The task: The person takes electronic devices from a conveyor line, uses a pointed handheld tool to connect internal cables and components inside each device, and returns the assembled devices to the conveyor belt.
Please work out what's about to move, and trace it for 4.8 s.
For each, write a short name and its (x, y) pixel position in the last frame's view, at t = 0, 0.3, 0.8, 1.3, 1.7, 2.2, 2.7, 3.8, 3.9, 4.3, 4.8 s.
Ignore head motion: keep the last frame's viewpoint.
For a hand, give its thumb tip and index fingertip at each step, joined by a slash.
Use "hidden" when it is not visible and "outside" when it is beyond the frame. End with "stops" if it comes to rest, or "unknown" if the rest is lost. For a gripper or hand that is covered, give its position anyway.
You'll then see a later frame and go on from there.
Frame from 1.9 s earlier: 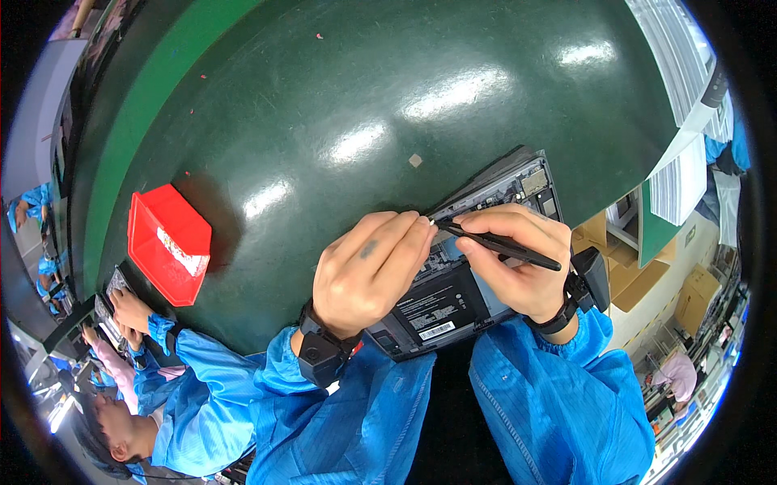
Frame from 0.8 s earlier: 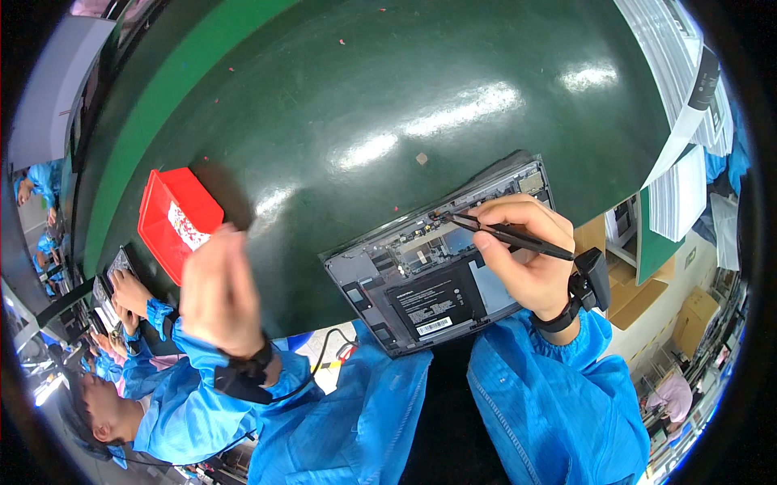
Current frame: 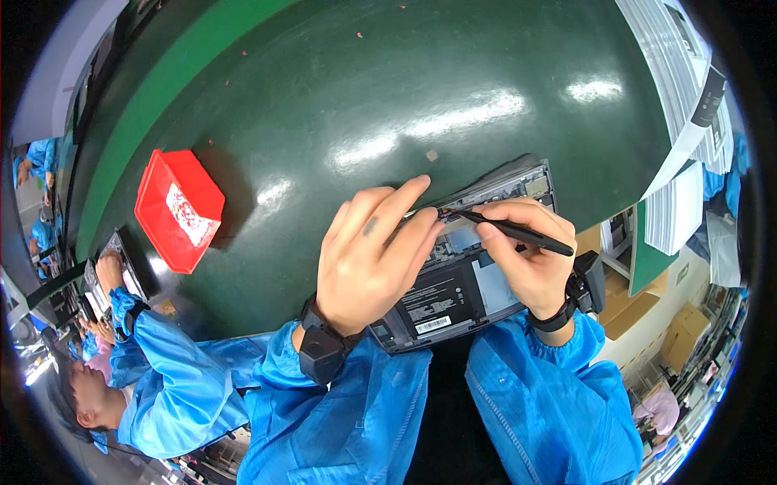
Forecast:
black tweezers: (512, 230) (518, 223) (513, 224) (513, 221) (508, 217) (510, 228) (497, 237) (529, 220) (528, 221) (626, 160) (621, 94)
open tablet with exposed battery and circuit board: (442, 261) (442, 261) (442, 261) (442, 261) (442, 261) (442, 261) (442, 261) (442, 261) (436, 258) (444, 214) outside
left hand: (423, 230)/(422, 213) (427, 228)/(428, 213) (429, 225)/(427, 213) (426, 216)/(416, 202) (423, 228)/(439, 208) (423, 241)/(443, 216) (419, 244)/(434, 221) (315, 318)/(316, 321) (375, 343)/(367, 332) (365, 279)/(388, 270) (226, 27)/(255, 19)
right hand: (483, 229)/(485, 210) (485, 227)/(487, 208) (481, 223)/(482, 204) (479, 221)/(481, 203) (477, 216)/(479, 200) (480, 222)/(482, 203) (466, 233)/(469, 216) (493, 226)/(500, 197) (496, 228)/(502, 200) (616, 147)/(609, 132) (614, 81)/(604, 77)

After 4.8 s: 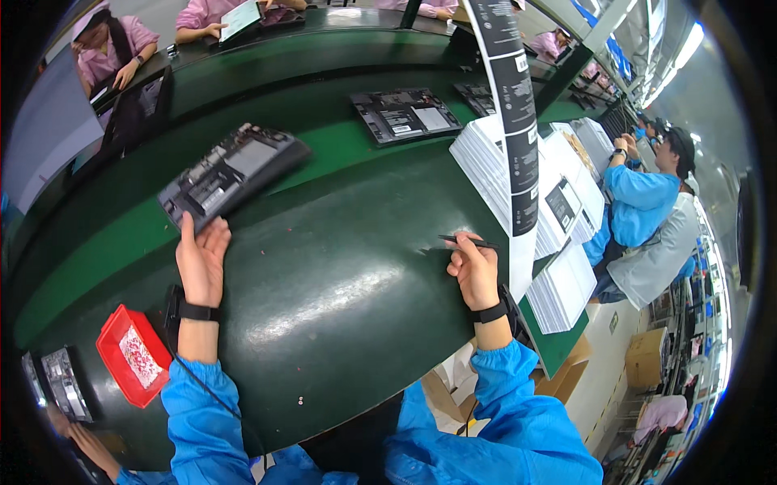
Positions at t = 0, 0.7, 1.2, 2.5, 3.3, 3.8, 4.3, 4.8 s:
black tweezers: (469, 242) (453, 261) (458, 259) (470, 247) (465, 323) (421, 354) stops
open tablet with exposed battery and circuit board: (231, 177) (198, 176) stops
open tablet with exposed battery and circuit board: (406, 116) (406, 116) (397, 110) (363, 209) (370, 372) (380, 388) stops
left hand: (186, 214)/(205, 212) (379, 156)/(364, 134) (376, 147)/(369, 129) (309, 247)/(295, 216) (357, 337)/(349, 323) (365, 364)/(366, 352) (361, 365)/(363, 352) (357, 370)/(364, 349)
right hand: (460, 236)/(455, 235) (431, 258)/(433, 255) (436, 257)/(439, 254) (462, 240)/(457, 241) (452, 330)/(446, 325) (397, 362)/(397, 348) stops

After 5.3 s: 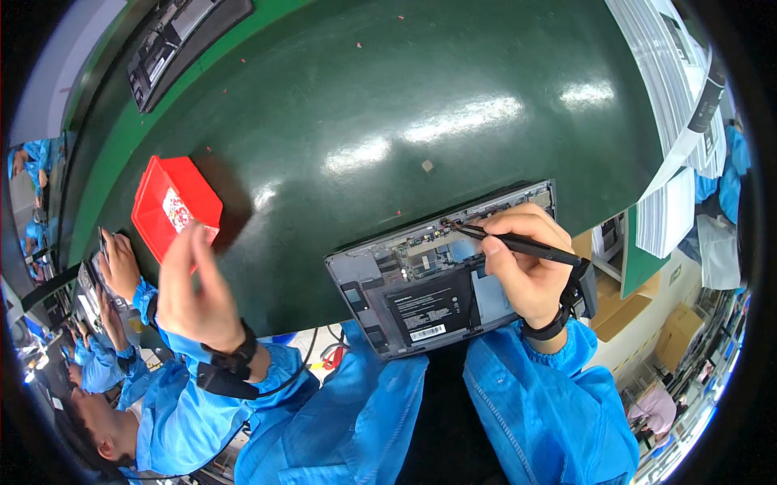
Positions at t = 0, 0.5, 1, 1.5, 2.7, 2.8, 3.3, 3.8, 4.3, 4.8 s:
black tweezers: (520, 244) (525, 238) (526, 230) (520, 230) (518, 233) (518, 233) (518, 232) (515, 239) (503, 249) (497, 249)
left hand: (197, 233)/(190, 221) (380, 238)/(376, 217) (429, 233)/(436, 217) (434, 232)/(437, 218) (433, 225)/(433, 208) (435, 224)/(431, 209) (419, 251)/(442, 222) (419, 249)/(440, 227) stops
right hand: (484, 244)/(488, 227) (490, 236)/(493, 221) (490, 231)/(490, 213) (485, 228)/(485, 211) (482, 232)/(482, 214) (482, 231)/(482, 213) (482, 229)/(483, 212) (479, 232)/(481, 216) (468, 240)/(469, 227) (465, 240)/(465, 228)

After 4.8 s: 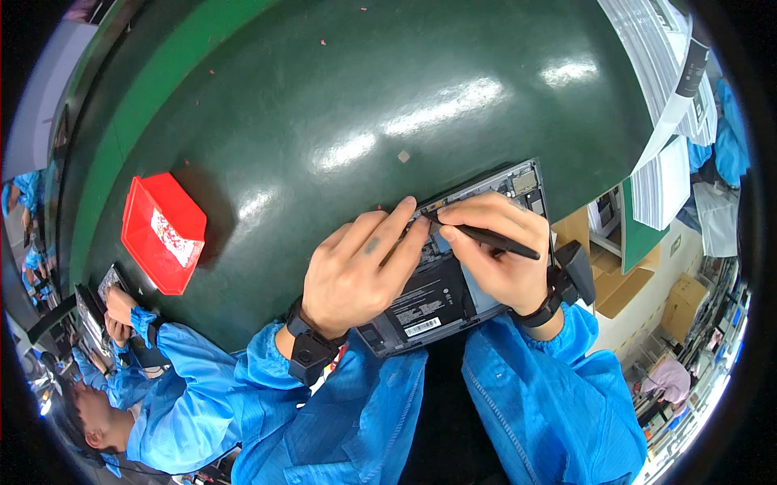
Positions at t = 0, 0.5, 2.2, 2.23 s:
black tweezers: (486, 236) (499, 223) (592, 149) (591, 148)
left hand: (402, 247)/(418, 221) (358, 259)/(358, 238) outside outside
right hand: (450, 229)/(449, 217) (465, 216)/(463, 204) (566, 136)/(567, 128) (565, 135)/(566, 127)

